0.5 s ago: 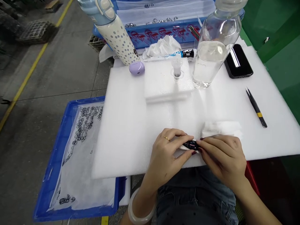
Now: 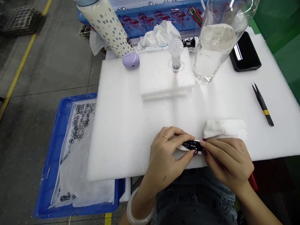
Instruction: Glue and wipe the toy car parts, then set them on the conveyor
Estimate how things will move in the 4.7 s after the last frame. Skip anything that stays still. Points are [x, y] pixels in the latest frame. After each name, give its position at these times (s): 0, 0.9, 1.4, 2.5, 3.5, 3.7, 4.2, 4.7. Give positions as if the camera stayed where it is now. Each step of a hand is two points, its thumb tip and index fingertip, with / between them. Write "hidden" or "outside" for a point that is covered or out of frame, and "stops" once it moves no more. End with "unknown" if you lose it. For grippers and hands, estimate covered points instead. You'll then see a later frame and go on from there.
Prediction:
black and white toy car: [192, 146] [199, 149] [197, 155] outside hidden hidden hidden hidden
black and white toy car: outside outside outside [293, 58] [193, 154] [193, 148] [191, 145] [191, 145]
clear plastic glue syringe: [176, 58] [176, 58] [176, 58] [176, 58] [184, 75] [201, 48] [225, 90] hidden
left hand: [192, 148]/[195, 138] [190, 147]/[196, 137] [188, 148]/[197, 138] [185, 143]/[188, 137] [192, 166]/[198, 146] [194, 160]/[195, 141] [189, 157]/[192, 143] [190, 157]/[192, 143]
right hand: [205, 146]/[201, 142] [209, 152]/[208, 144] [202, 154]/[202, 148] outside [163, 67]/[173, 78] [167, 45]/[184, 79] unknown

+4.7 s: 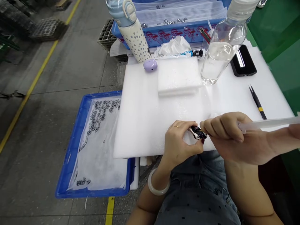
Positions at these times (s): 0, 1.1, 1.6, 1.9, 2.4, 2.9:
black and white toy car: [197, 133] [197, 133] [197, 133] [197, 134] [197, 139] [199, 140]
clear plastic glue syringe: [248, 126] hidden hidden hidden [187, 65] [190, 72]
left hand: [197, 139]/[199, 128] [198, 139]/[199, 128] [198, 139]/[199, 127] [198, 139]/[199, 127] [195, 146]/[200, 132] [198, 149]/[201, 134]

